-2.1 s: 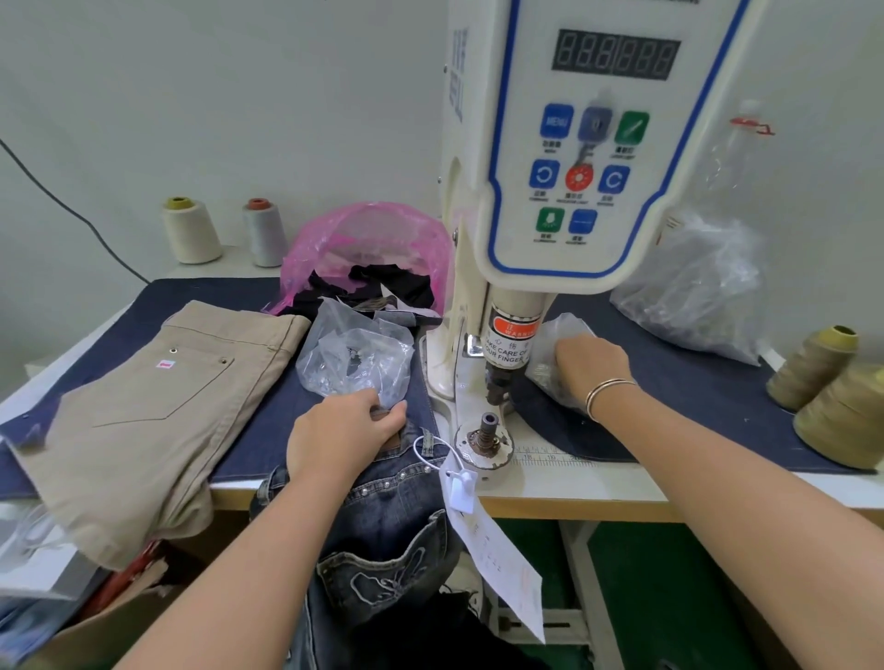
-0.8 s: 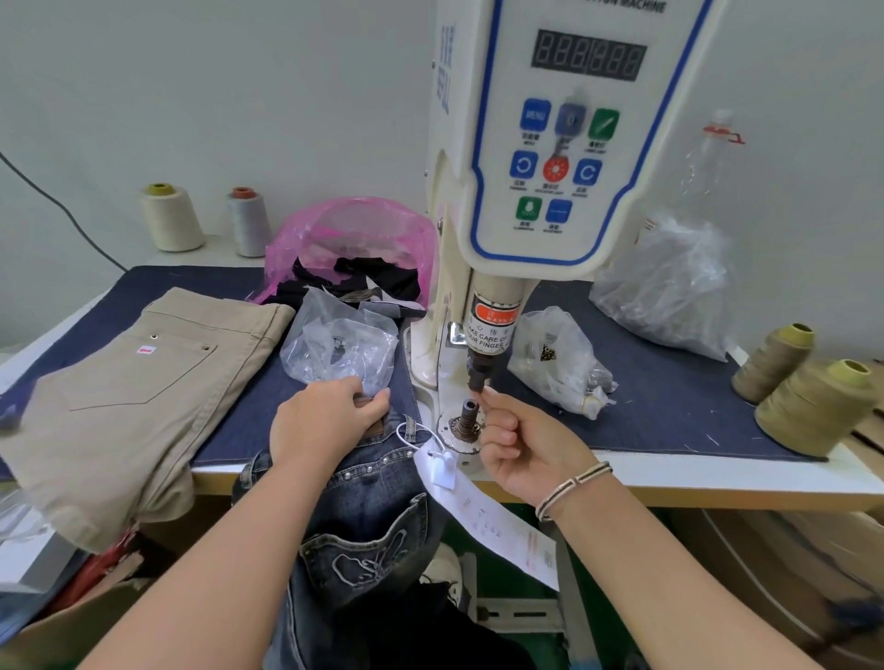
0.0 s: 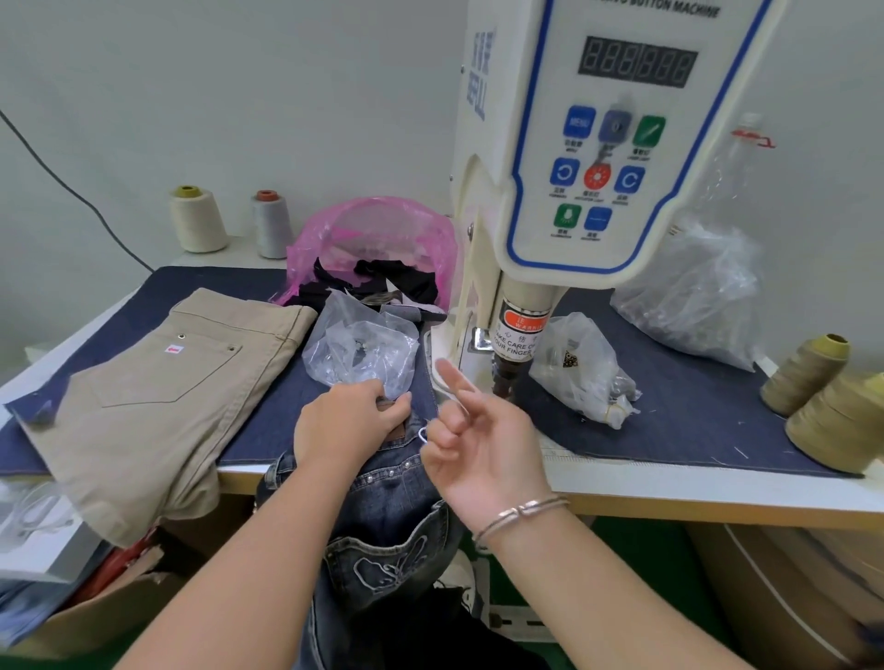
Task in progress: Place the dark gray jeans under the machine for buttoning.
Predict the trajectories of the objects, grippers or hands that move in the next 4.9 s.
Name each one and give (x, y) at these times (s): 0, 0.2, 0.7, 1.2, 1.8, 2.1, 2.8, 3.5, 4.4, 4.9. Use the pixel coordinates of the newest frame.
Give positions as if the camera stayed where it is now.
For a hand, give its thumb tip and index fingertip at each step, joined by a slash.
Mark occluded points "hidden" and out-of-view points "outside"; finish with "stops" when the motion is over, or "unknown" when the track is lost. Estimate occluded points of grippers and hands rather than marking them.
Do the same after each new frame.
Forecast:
dark gray jeans with paper tag: (384, 525) (386, 530) (386, 526) (384, 528) (387, 523) (386, 522) (384, 524) (383, 528) (370, 537) (409, 539)
left hand: (400, 393)/(371, 416) (367, 402)/(366, 417) (386, 401)/(370, 416) (383, 403)/(369, 419) (382, 404)/(371, 422) (384, 402)/(373, 418) (401, 388)/(367, 419) (402, 386)/(368, 418) (429, 396)/(389, 424) (479, 403)/(444, 417)
right hand: (441, 400)/(423, 371) (370, 373)/(347, 362) (347, 349)/(337, 350) (362, 347)/(354, 332) (363, 338)/(360, 335) (362, 341)/(358, 331) (457, 419)/(453, 436) (495, 400)/(494, 412) (479, 459)/(473, 447) (481, 514)/(464, 516)

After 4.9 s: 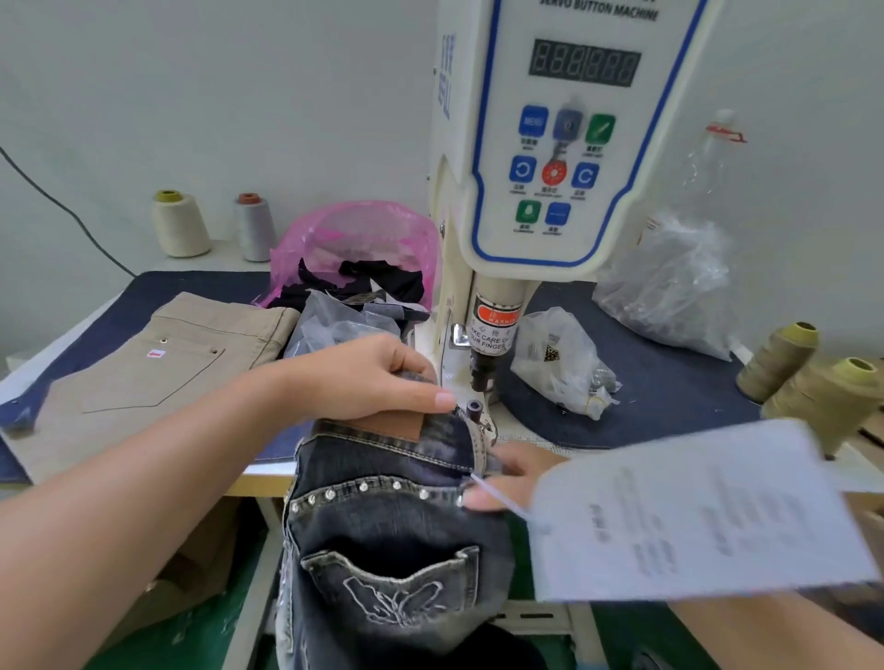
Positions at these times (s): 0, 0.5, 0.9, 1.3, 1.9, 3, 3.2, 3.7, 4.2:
dark gray jeans with paper tag: (391, 532) (451, 507) (451, 509) (450, 509) (446, 503) (435, 494) (441, 489) stops
left hand: (456, 397)/(425, 412) (465, 411)/(437, 359) (472, 462)/(434, 442) (444, 435)/(417, 410) (455, 427)/(426, 406) (444, 406)/(442, 388) (443, 399)/(440, 401) (454, 393)/(451, 370) (443, 396)/(444, 367)
right hand: (461, 505)/(446, 508) (507, 392)/(493, 378) (507, 400)/(487, 392) (580, 344)/(562, 350) (518, 449)/(541, 397) (497, 376)/(481, 375) (490, 372)/(473, 361) (505, 367)/(486, 384) (494, 376)/(474, 385)

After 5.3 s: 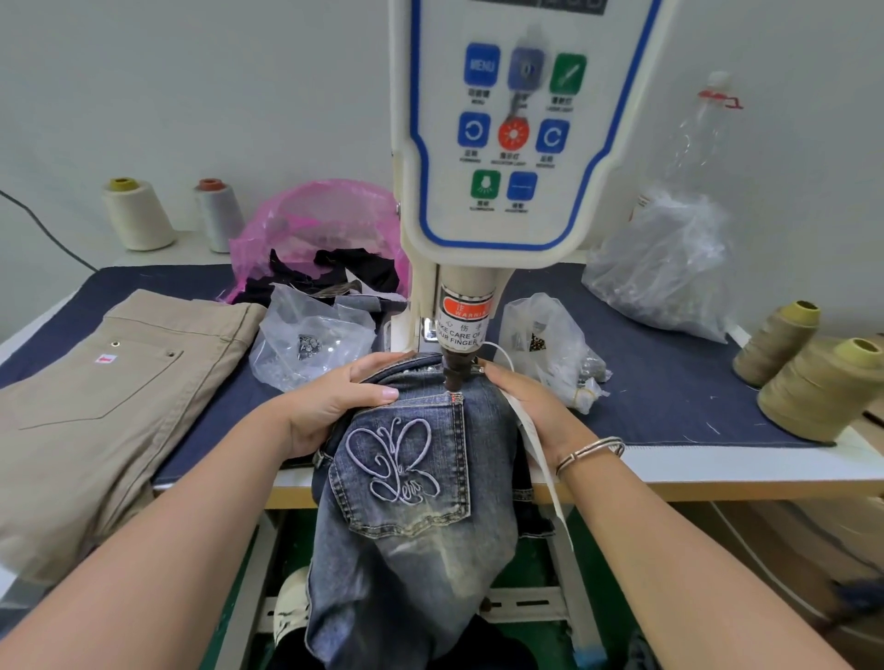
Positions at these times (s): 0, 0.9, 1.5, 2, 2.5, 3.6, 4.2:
dark gray jeans with paper tag: (412, 504) (422, 504) (430, 529) (414, 541) (406, 536) (351, 524) (349, 532)
left hand: (398, 401)/(419, 362) (412, 418)/(433, 381) (421, 444)/(419, 432) (413, 465)/(384, 435) (414, 436)/(411, 420) (351, 388)/(333, 423) (350, 388)/(334, 422)
right hand: (477, 363)/(451, 361) (481, 363)/(457, 380) (488, 412)/(469, 416) (494, 477)/(435, 412) (472, 421)/(444, 432) (527, 352)/(535, 346) (543, 314)/(537, 325)

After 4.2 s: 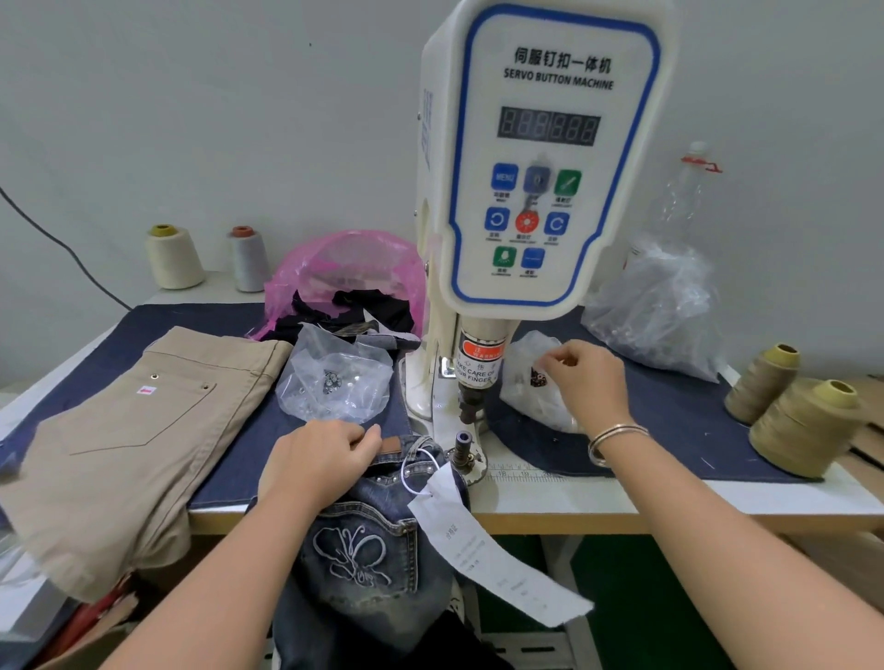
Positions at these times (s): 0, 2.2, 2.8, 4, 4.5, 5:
dark gray jeans with paper tag: (366, 560) (372, 552) (368, 559) (348, 580) (352, 580) (298, 536)
small metal rivet pin: hidden hidden (314, 363) (460, 430) (462, 438) hidden
left hand: (370, 421)/(353, 453) (376, 436)/(357, 455) (355, 442)/(343, 463) (387, 464)/(343, 489) (385, 457)/(335, 481) (293, 357)/(262, 397)
right hand: (547, 354)/(542, 365) (349, 371)/(350, 364) (316, 367)/(316, 364) (458, 432)/(456, 430) (496, 453)/(465, 441) (421, 458)/(411, 479)

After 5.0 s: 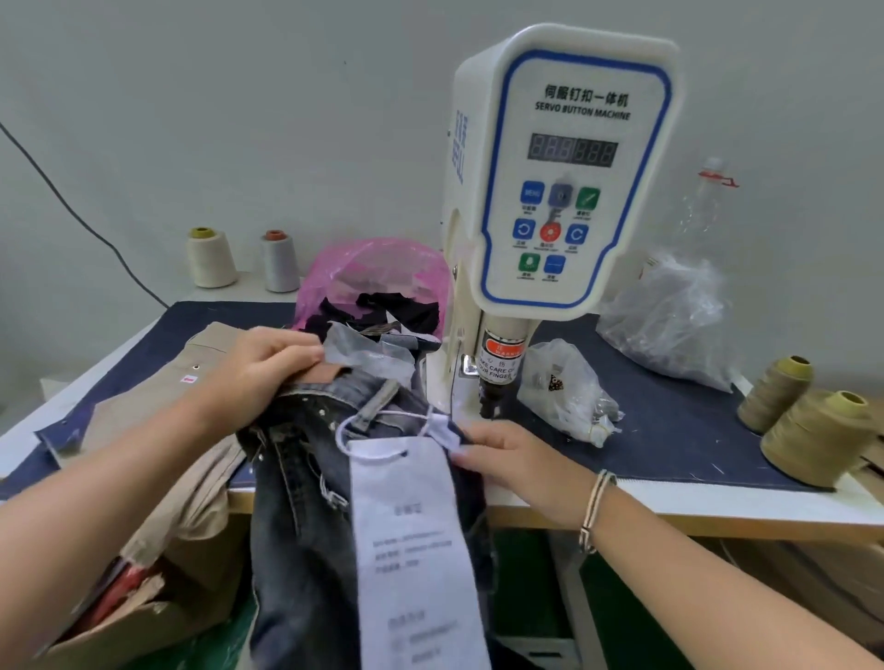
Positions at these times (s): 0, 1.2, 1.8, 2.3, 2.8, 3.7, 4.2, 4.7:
dark gray jeans with paper tag: (331, 511) (506, 512) (548, 507) (470, 524) (414, 548) (426, 572) (404, 582) (387, 577)
left hand: (331, 349)/(301, 384) (430, 366)/(402, 330) (425, 437)/(446, 396) (368, 374)/(392, 352) (423, 429)/(422, 402) (508, 485)/(480, 439) (477, 432)/(487, 462) (410, 429)/(413, 397)
right hand: (443, 448)/(433, 466) (525, 355)/(536, 369) (666, 368)/(600, 373) (556, 437)/(522, 416) (508, 470)/(480, 424) (473, 398)/(461, 421) (484, 528)/(478, 502) (492, 516)/(493, 546)

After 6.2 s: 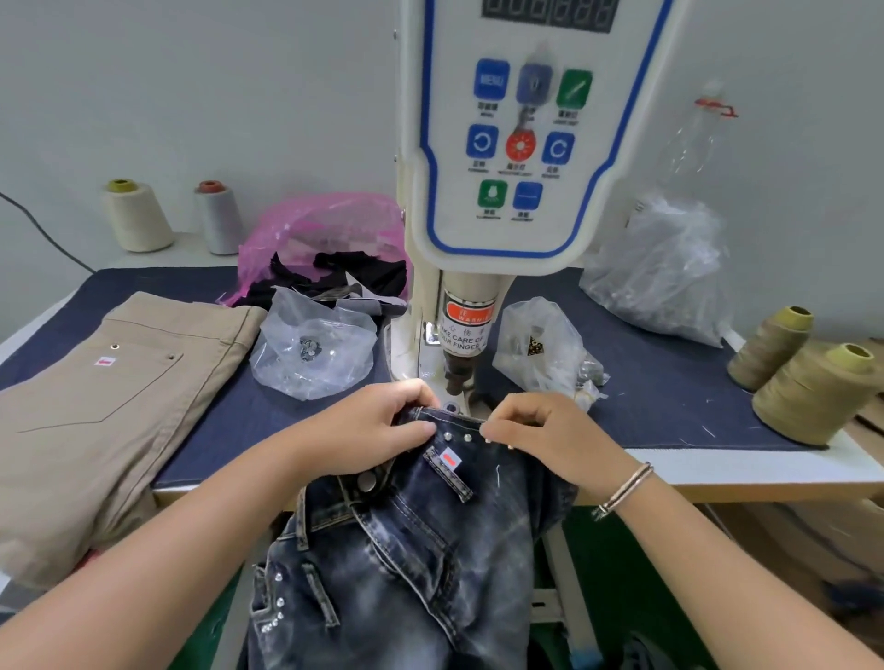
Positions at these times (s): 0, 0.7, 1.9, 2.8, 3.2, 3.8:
dark gray jeans with paper tag: (407, 539) (412, 542) (393, 577) (422, 510) (419, 514) (424, 517)
left hand: (438, 422)/(439, 426) (414, 436)/(427, 433) (447, 481)/(487, 452) (428, 396)/(434, 384) (417, 408)/(428, 387) (414, 412)/(429, 393)
right hand: (474, 426)/(483, 442) (481, 452)/(500, 466) (453, 452)/(411, 419) (461, 361)/(444, 380) (454, 378)/(449, 373) (453, 378)/(459, 380)

